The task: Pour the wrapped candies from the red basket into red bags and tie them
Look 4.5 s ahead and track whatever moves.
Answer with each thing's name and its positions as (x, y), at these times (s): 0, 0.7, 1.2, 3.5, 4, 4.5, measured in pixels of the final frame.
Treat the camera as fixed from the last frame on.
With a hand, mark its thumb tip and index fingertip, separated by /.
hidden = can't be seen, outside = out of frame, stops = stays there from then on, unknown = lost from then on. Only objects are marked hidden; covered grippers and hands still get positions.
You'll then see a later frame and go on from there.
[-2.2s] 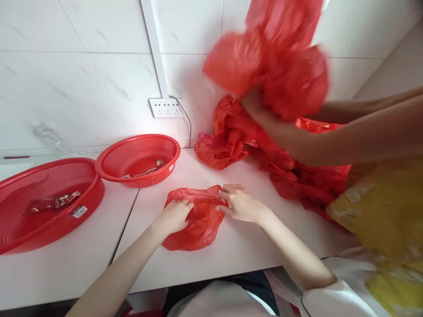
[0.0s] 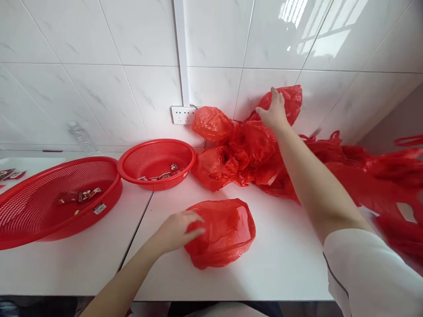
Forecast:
red plastic basket: (157, 164) (156, 153) (204, 139) (162, 158) (121, 191) (72, 206)
red plastic basket: (58, 199) (58, 199) (58, 199) (2, 198) (14, 159) (153, 151)
red plastic bag: (219, 232) (204, 217) stops
left hand: (198, 225)/(202, 222) (148, 187)/(151, 184) (204, 225)/(193, 204) (50, 238)/(52, 220) (72, 201)/(58, 201) (158, 176)/(161, 169)

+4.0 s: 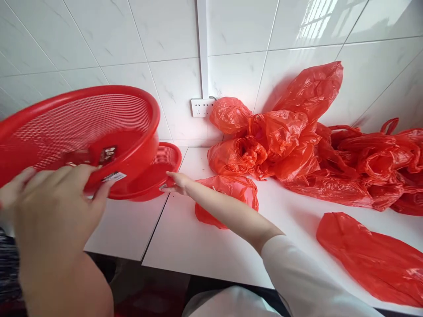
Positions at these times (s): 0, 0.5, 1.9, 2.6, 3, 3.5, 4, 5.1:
red plastic basket: (151, 173) (118, 180) stops
red plastic basket: (79, 141) (175, 140) (175, 151) stops
red plastic bag: (226, 201) (226, 201) (242, 202) (242, 206) (242, 209) (240, 197) (228, 204) outside
red plastic bag: (373, 257) (373, 257) (373, 257) (373, 257) (373, 257) (373, 257) (373, 257) (410, 267)
left hand: (117, 176)/(108, 176) (180, 163)/(182, 157) (247, 171)/(246, 174) (248, 195)/(253, 189) (233, 188)/(251, 191) (205, 197)/(206, 195) (228, 202)/(231, 183) (365, 278)/(389, 262)
right hand: (169, 173)/(165, 177) (193, 244)/(181, 239) (249, 162)/(238, 164) (268, 191)/(257, 182) (246, 177)/(237, 177) (278, 168)/(276, 164) (228, 204)/(231, 180) outside

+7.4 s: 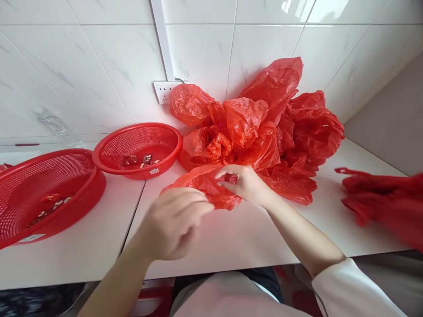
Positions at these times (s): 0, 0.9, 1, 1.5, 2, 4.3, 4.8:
red plastic basket: (46, 197) (46, 197) (46, 197) (46, 197) (46, 197) hidden outside
red plastic basket: (138, 151) (138, 151) (138, 151) (138, 152) (124, 131) (133, 150) (79, 194)
red plastic bag: (205, 187) (194, 201) (194, 201) (188, 212) stops
left hand: (195, 216)/(208, 212) (187, 211)/(184, 208) (186, 208)/(183, 206) (126, 165)/(127, 180) (112, 174)/(115, 169) unknown
right hand: (221, 183)/(217, 180) (226, 204)/(206, 189) (226, 203)/(205, 190) (209, 190)/(201, 191) (203, 177)/(199, 164) (174, 162)/(169, 161) (115, 200)/(111, 202)

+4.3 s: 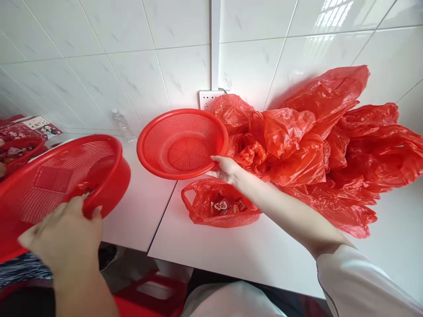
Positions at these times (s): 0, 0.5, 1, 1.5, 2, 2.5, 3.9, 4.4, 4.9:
red plastic basket: hidden (71, 148) (179, 125) (180, 142) stops
red plastic basket: (182, 144) (141, 172) (119, 169) stops
red plastic bag: (221, 203) (221, 203) (221, 203) (221, 203) (231, 198) (272, 170) (248, 179) (265, 180) (253, 202)
right hand: (210, 159)/(207, 158) (160, 183)/(157, 184) (219, 248)/(202, 247) (276, 217)/(266, 211) (263, 194)/(263, 196) (284, 135)/(276, 134) (246, 149)/(233, 151) (285, 151)/(273, 155) (255, 185)/(257, 169)

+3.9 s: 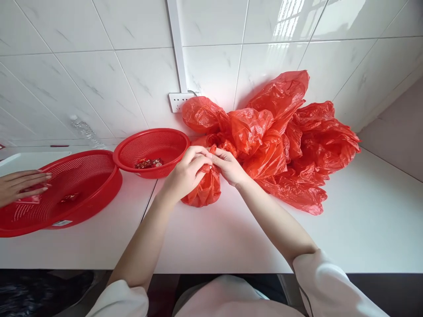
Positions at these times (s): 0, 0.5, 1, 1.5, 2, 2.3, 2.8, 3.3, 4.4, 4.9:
red plastic bag: (202, 183) (221, 181) (220, 202) (220, 201) (335, 229) (387, 203) (400, 195) stops
red plastic bag: (296, 192) (296, 192) (296, 192) (296, 192) (296, 192) (296, 192) (294, 188) (321, 194) (226, 217) (213, 197)
left hand: (203, 166)/(211, 165) (180, 184)/(176, 187) (207, 217)/(212, 188) (216, 202)/(213, 203) (204, 193)/(205, 194) (204, 195)/(205, 196) (204, 196)/(207, 196) (209, 196)/(211, 197) (197, 201)/(192, 212) (196, 219)/(194, 181)
right hand: (210, 152)/(201, 155) (247, 150)/(239, 154) (226, 185)/(228, 169) (219, 200)/(218, 201) (337, 214)/(336, 211) (388, 197)/(409, 193) (286, 188)/(285, 170) (336, 186)/(334, 198) (239, 191)/(251, 206) (220, 210)/(212, 201)

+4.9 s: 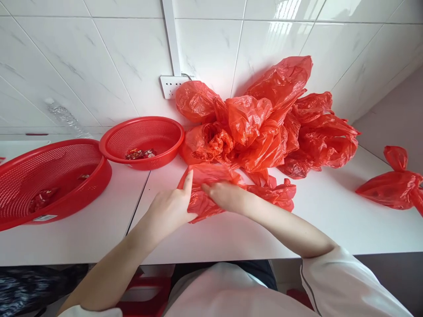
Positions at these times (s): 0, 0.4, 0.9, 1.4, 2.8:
red plastic basket: (142, 142) (142, 142) (142, 142) (142, 142) (182, 122)
red plastic bag: (208, 189) (199, 192) (186, 187) (188, 195) (189, 197)
left hand: (191, 211)/(188, 173) (174, 199)/(182, 175) (195, 192)/(203, 192) unknown

